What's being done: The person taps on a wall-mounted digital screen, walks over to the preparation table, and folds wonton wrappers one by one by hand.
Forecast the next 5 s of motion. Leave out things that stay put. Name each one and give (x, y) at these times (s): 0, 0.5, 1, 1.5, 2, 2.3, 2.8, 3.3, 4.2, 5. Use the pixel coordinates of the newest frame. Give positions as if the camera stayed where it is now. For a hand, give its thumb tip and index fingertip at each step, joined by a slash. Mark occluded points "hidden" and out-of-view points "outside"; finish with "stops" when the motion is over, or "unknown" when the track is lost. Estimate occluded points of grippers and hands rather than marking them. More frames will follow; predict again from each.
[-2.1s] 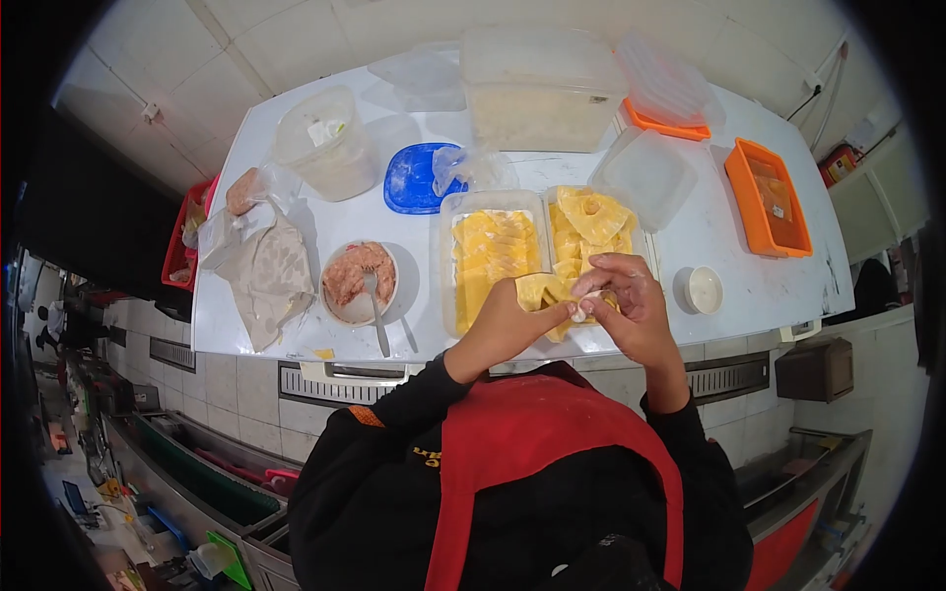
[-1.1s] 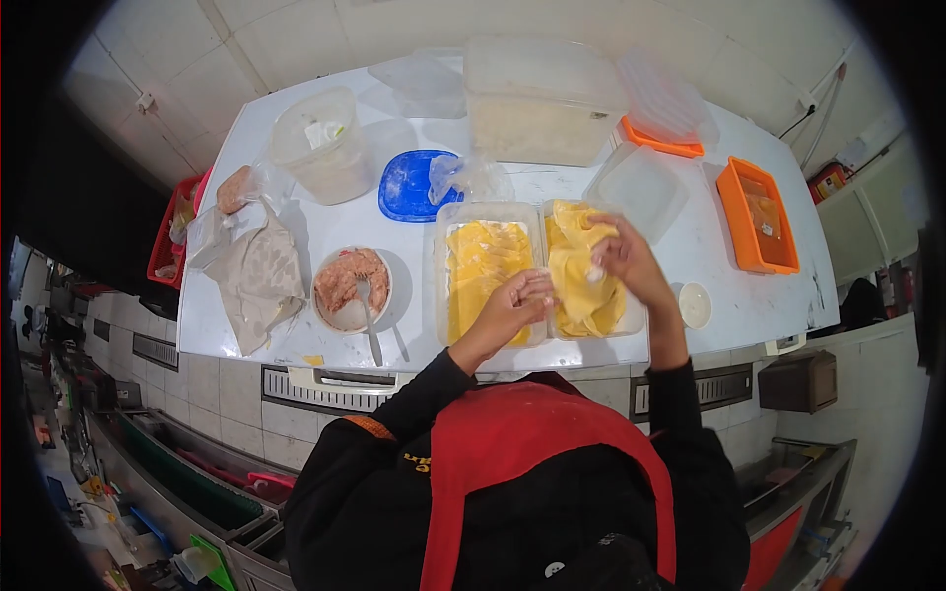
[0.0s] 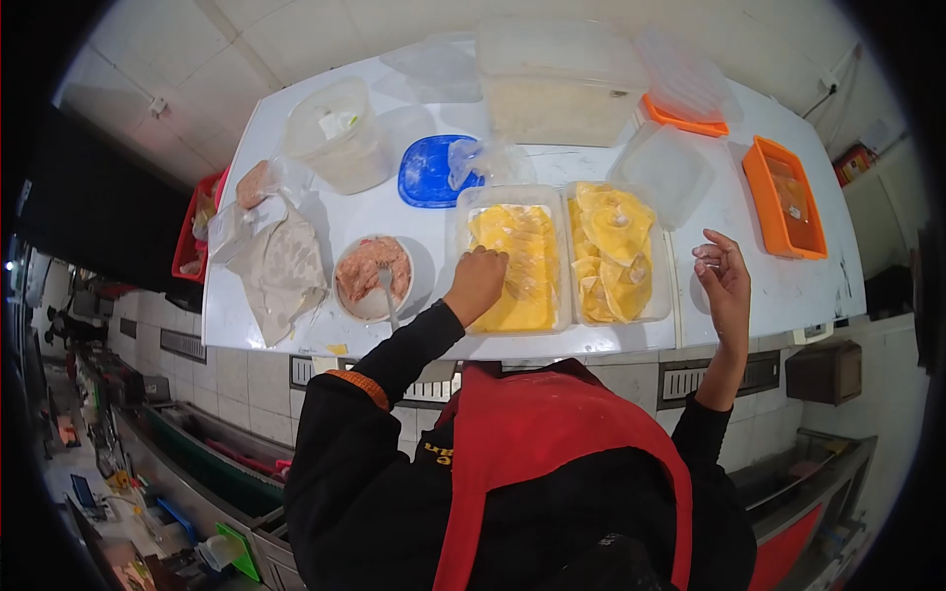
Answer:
yellow wonton wrapper: hidden hidden hidden hidden hidden (515, 290) (562, 328) (616, 313) (583, 278) (595, 297)
left hand: (497, 275)/(496, 268) (498, 274)/(495, 270) (504, 275)/(507, 271) (495, 264)/(494, 261) (501, 285)/(498, 274) (505, 290)/(508, 278) (574, 332)/(587, 301) (601, 286)/(625, 285) (595, 271)/(596, 269) (603, 289)/(605, 279)
right hand: (699, 267)/(704, 233) (699, 276)/(706, 243) (593, 299)/(582, 270) (616, 297)/(612, 272) (633, 303)/(630, 275) (654, 301)/(653, 274) (602, 328)/(608, 271) (639, 308)/(651, 266) (716, 327)/(720, 299) (637, 307)/(638, 275)

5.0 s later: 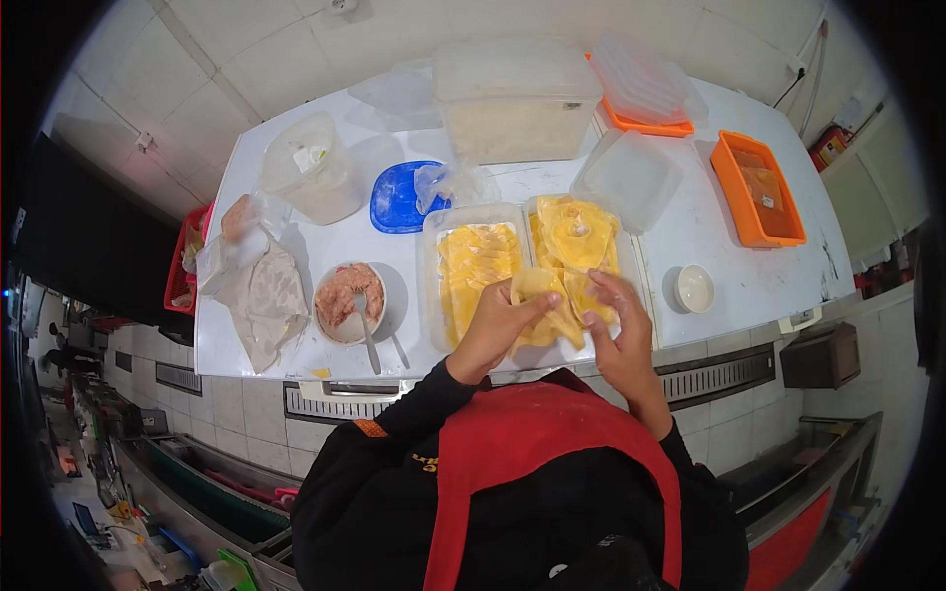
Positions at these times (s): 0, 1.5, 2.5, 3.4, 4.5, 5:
yellow wonton wrapper: (548, 304) (558, 309) (578, 287) (569, 253) (560, 242) (560, 242)
yellow wonton wrapper: hidden hidden hidden hidden (522, 324) (549, 308)
left hand: (554, 296)/(558, 287) (564, 296)/(571, 285) (562, 280)/(569, 256) (555, 271)/(557, 249) (528, 336)/(540, 294) (539, 286)/(555, 281)
right hand: (591, 310)/(587, 279) (582, 290)/(584, 258) (591, 262)/(586, 229) (590, 259)/(589, 224) (548, 326)/(558, 277) (659, 293)/(669, 265)

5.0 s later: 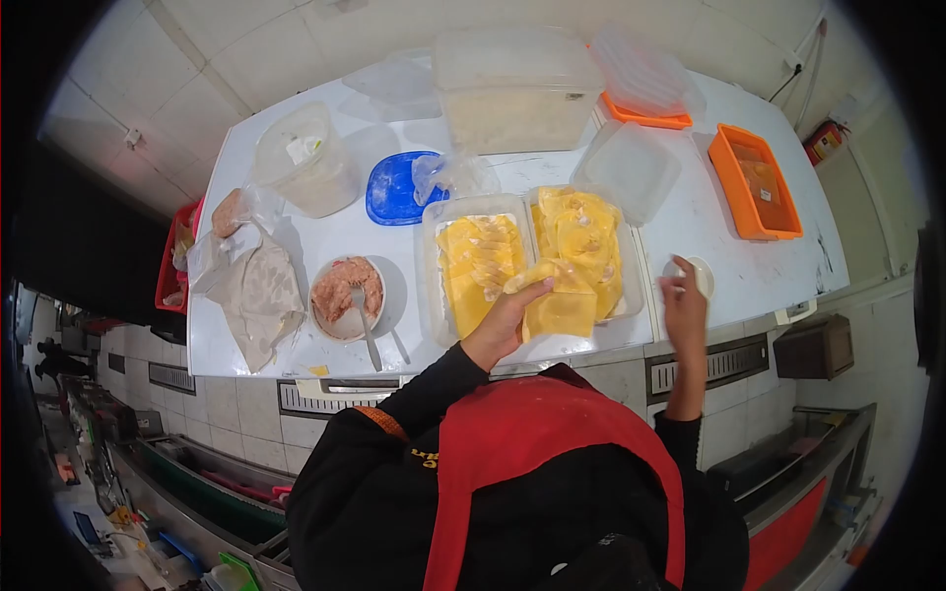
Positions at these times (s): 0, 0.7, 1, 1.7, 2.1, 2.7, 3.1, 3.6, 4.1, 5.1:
yellow wonton wrapper: (556, 301) (521, 310) (531, 337) (516, 334) (523, 355) (495, 358) (507, 337) (545, 324) (579, 310) (585, 268)
left hand: (546, 279)/(561, 273) (546, 281)/(547, 268) (562, 305)/(562, 282) (536, 273)/(546, 264) (557, 297)/(562, 278) (559, 326)/(554, 310) (554, 312)/(555, 295) (558, 316)/(564, 294) (568, 309)/(569, 292) (489, 264)/(478, 236)
right hand: (663, 285)/(673, 258) (677, 297)/(674, 261) (608, 305)/(571, 276) (569, 302)/(589, 261) (590, 304)/(583, 268) (567, 313)/(551, 260) (563, 301)/(556, 256) (579, 308)/(575, 272) (599, 293)/(591, 265) (571, 289)/(575, 243)

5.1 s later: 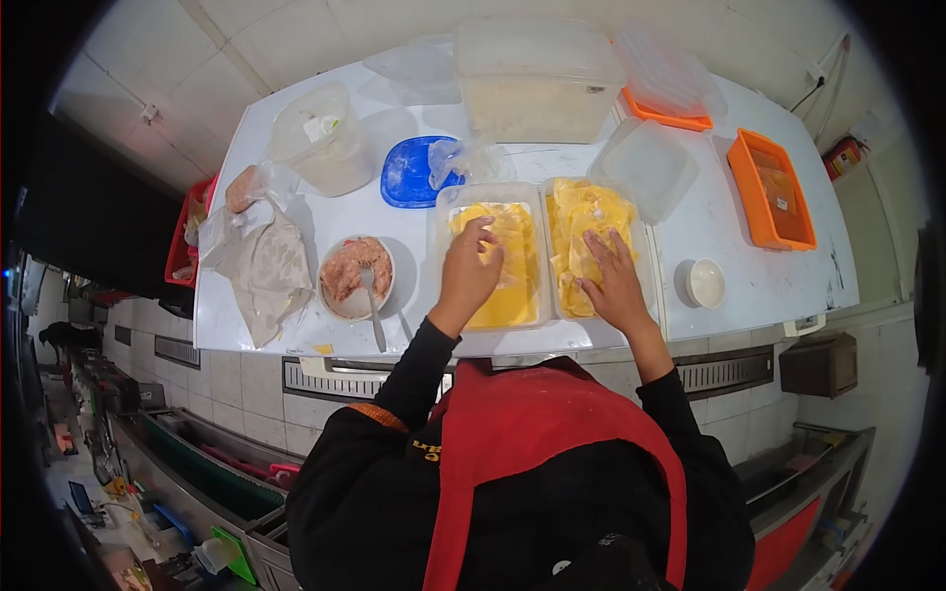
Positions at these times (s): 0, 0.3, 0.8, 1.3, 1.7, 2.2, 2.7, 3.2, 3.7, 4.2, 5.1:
yellow wonton wrapper: hidden hidden (503, 296) (567, 303) (558, 292) (549, 308) (541, 320) (543, 312) (550, 315) (558, 315) (577, 327)
left hand: (501, 251)/(491, 222) (482, 270)/(490, 255) (501, 290)/(505, 280) (518, 249)/(575, 238) (562, 271)/(574, 264) (569, 291)/(567, 278) (569, 310)/(569, 290) (550, 277)/(560, 262) (571, 317)/(568, 315) (581, 316)/(572, 320) (568, 305)/(575, 310)
right hand: (581, 281)/(588, 236) (589, 273)/(605, 227) (676, 283)/(701, 252) (594, 283)/(616, 231) (690, 309)/(708, 283) (702, 313)/(709, 290) (610, 315)/(576, 286) (592, 294)/(607, 263) (582, 308)/(581, 258) (585, 307)/(588, 264) (595, 319)/(597, 288)

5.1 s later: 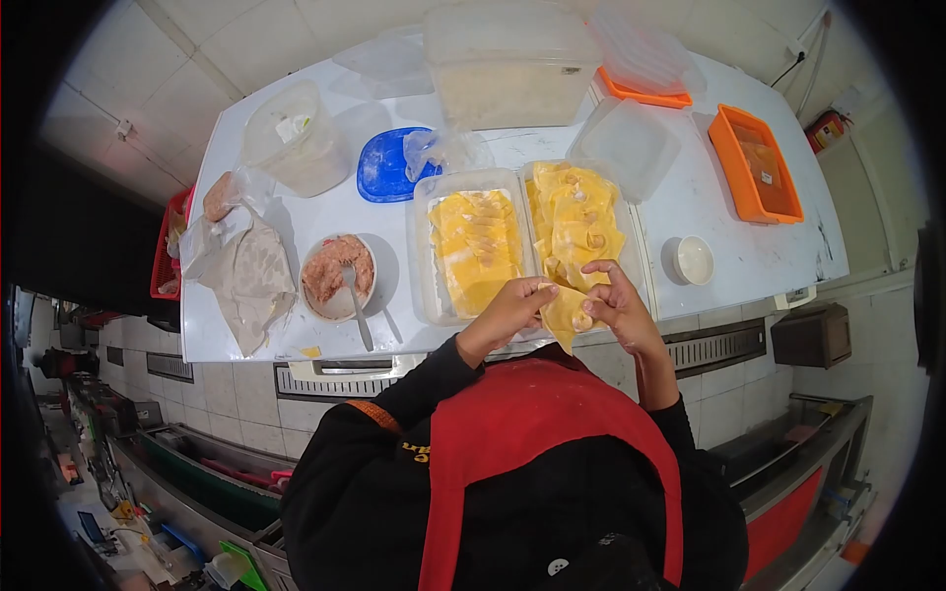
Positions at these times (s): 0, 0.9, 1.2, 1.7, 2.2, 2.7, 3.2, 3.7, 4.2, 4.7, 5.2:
yellow wonton wrapper: (565, 313) (586, 275) (591, 263) (586, 253) stops
yellow wonton wrapper: hidden hidden hidden hidden (487, 280) (537, 313) (561, 283) (474, 267) (526, 296) (527, 286) (548, 285)
left hand: (555, 291)/(562, 295) (590, 307)/(582, 296) (578, 271)/(571, 264) (464, 253)/(478, 242) (480, 267)/(486, 254) (538, 299)/(545, 254) (532, 249)/(567, 252) (480, 242)/(482, 229) (551, 289)/(547, 273) (533, 262)/(542, 252) (560, 296)/(552, 285)
right hand: (584, 303)/(583, 271) (604, 248)/(605, 213) (609, 247)/(617, 213) (666, 254)/(680, 227) (670, 260)/(686, 232) (550, 300)/(557, 240) (616, 254)/(629, 224) (685, 301)/(688, 273) (593, 289)/(550, 269) (562, 289)/(574, 249) (569, 287)/(565, 243)

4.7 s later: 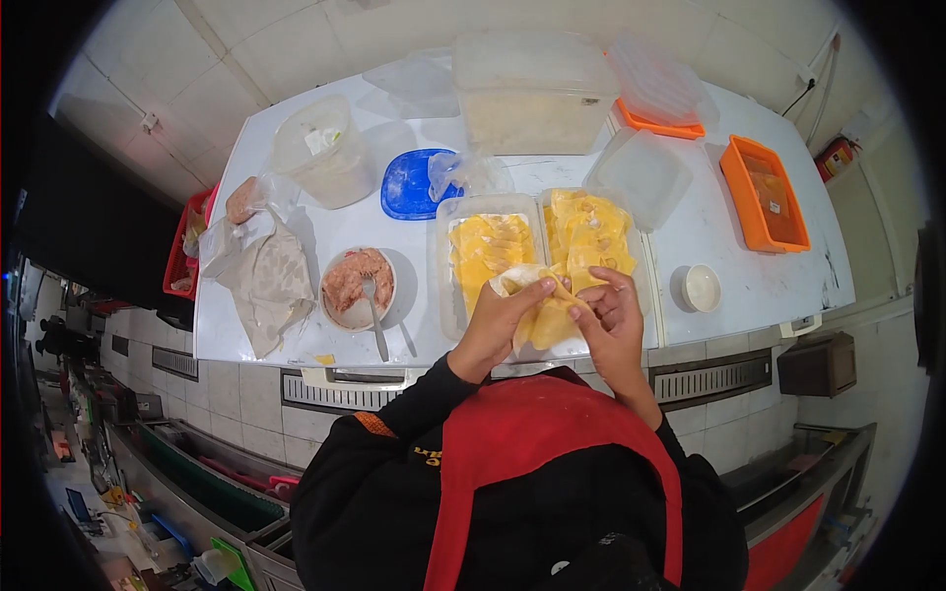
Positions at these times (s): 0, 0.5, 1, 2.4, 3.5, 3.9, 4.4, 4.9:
yellow wonton wrapper: (541, 307) (561, 307) (559, 315) (575, 217) stops
yellow wonton wrapper: hidden hidden hidden hidden hidden (495, 285) (553, 314) (564, 293)
left hand: (549, 282)/(558, 274) (573, 315)/(566, 305) (577, 315)/(564, 310) (544, 218)/(533, 193) (482, 273)/(485, 266) (487, 265)/(488, 260) (539, 264)/(556, 242) (562, 269)/(577, 265)
right hand: (575, 309)/(587, 272) (582, 307)/(580, 265) (574, 303)/(578, 263) (566, 189)/(559, 172) (555, 212)/(537, 188) (579, 256)/(569, 233) (582, 317)/(577, 257) (691, 309)/(710, 283)

